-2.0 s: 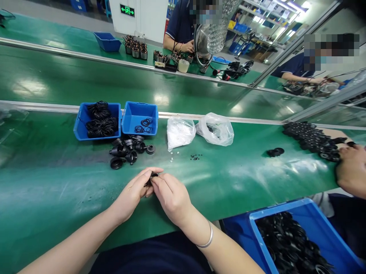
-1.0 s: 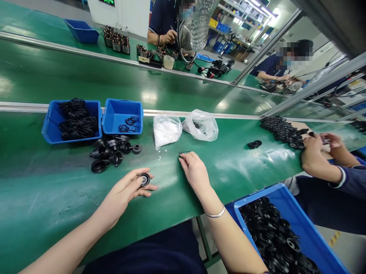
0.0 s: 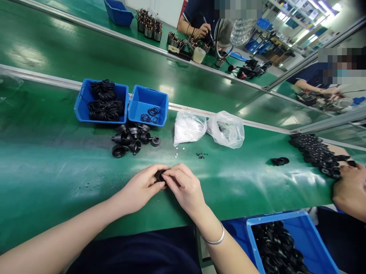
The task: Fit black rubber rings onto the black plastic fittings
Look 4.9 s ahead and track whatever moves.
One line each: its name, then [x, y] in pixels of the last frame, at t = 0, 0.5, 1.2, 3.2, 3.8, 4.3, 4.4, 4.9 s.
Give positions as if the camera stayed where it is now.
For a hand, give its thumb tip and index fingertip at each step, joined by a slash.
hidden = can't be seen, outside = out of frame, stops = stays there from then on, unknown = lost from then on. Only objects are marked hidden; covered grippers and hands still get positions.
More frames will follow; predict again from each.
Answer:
black plastic fitting: [161, 177] [162, 177] [164, 184] [281, 148] stops
black plastic fitting: hidden hidden hidden [124, 147] [147, 161] [154, 172] [155, 174] [157, 174]
left hand: [167, 184]/[171, 170] [164, 184]/[170, 169] [165, 181]/[172, 177] [131, 151]/[126, 137] [149, 154]/[152, 153] [163, 176]/[159, 165] [165, 177]/[160, 171] [160, 170]/[164, 162]
right hand: [167, 176]/[162, 176] [168, 188]/[159, 176] [163, 192]/[161, 173] [257, 159]/[255, 157] [178, 158]/[176, 160] [183, 163]/[182, 166] stops

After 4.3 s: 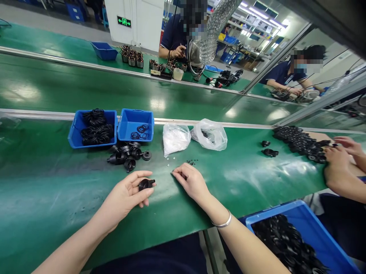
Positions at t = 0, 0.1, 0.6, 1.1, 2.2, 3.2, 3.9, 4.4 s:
black plastic fitting: [146, 185] [147, 187] [148, 186] [151, 189] stops
left hand: [154, 188]/[151, 178] [156, 188]/[152, 184] [150, 182]/[155, 174] [155, 196]/[158, 181] [160, 196]/[160, 183] [154, 196]/[160, 182] [152, 195]/[159, 181] [157, 197]/[161, 182]
right hand: [175, 173]/[174, 176] [175, 173]/[174, 175] [174, 173]/[173, 176] [156, 191]/[152, 193] [201, 163]/[199, 163] [157, 191]/[154, 191] [159, 202]/[149, 187] [163, 202]/[153, 187]

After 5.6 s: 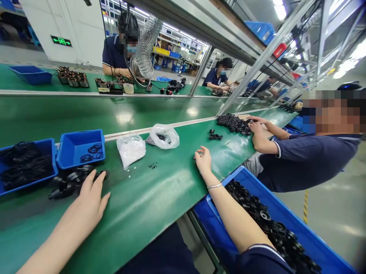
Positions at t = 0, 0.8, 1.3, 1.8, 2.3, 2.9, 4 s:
black plastic fitting: hidden [107, 193] [104, 198] [108, 199] [108, 200] [113, 199] [112, 203]
right hand: [195, 151]/[196, 147] [130, 178]/[130, 179] [129, 179]/[129, 182] [117, 201]/[115, 202] [118, 203]/[115, 204] [157, 167]/[156, 169] [127, 212]/[112, 203]

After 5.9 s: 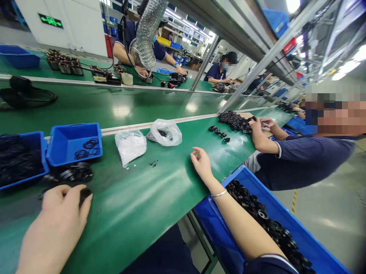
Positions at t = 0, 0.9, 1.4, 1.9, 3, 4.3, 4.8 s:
black plastic fitting: [85, 196] [113, 205] [112, 204] [113, 206] [116, 205] stops
left hand: [95, 197]/[93, 187] [121, 208]/[122, 197] [115, 211]/[121, 195] [113, 212]/[122, 194] [121, 210]/[124, 196] [116, 211]/[124, 194] [118, 213]/[125, 198]
right hand: [191, 153]/[192, 149] [134, 166]/[134, 168] [117, 204]/[114, 207] [116, 207]/[110, 207] [124, 202]/[120, 202] [127, 216]/[108, 206] [129, 216]/[109, 207]

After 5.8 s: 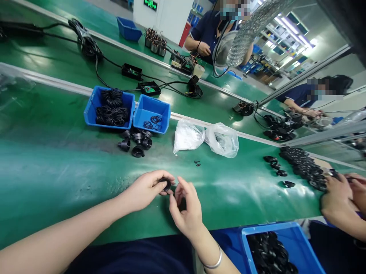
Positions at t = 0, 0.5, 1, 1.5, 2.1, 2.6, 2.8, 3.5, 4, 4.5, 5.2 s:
black plastic fitting: [165, 184] [209, 177] hidden hidden hidden hidden hidden hidden hidden hidden hidden
black plastic fitting: hidden hidden hidden [161, 170] [160, 172] [161, 175] [161, 175] [162, 173] [161, 173] [166, 178] [165, 179]
left hand: [170, 184]/[175, 181] [167, 182]/[166, 162] unknown
right hand: [174, 195]/[178, 177] [204, 182]/[210, 174] [243, 173]/[244, 170] [180, 159]/[179, 158] [178, 159]/[175, 159] [178, 158]/[176, 159] [179, 157]/[175, 158] [167, 174]/[163, 176] [166, 173]/[162, 176] [206, 166]/[202, 166] [207, 167]/[205, 167]

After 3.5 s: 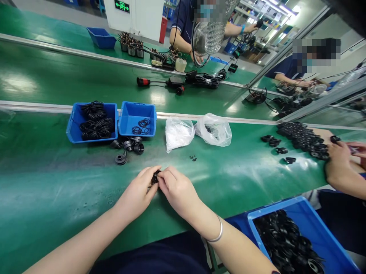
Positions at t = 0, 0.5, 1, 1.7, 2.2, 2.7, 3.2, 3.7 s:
left hand: [156, 181]/[162, 168] [158, 182]/[161, 167] [168, 186]/[167, 174] [167, 186]/[166, 174] [167, 188]/[167, 175] [163, 189]/[166, 176] stops
right hand: [161, 177]/[158, 179] [159, 176]/[157, 179] [201, 160]/[197, 160] [203, 161]/[200, 161] [176, 176]/[174, 178] [165, 185]/[159, 183] [167, 194]/[157, 179] [168, 194]/[158, 179]

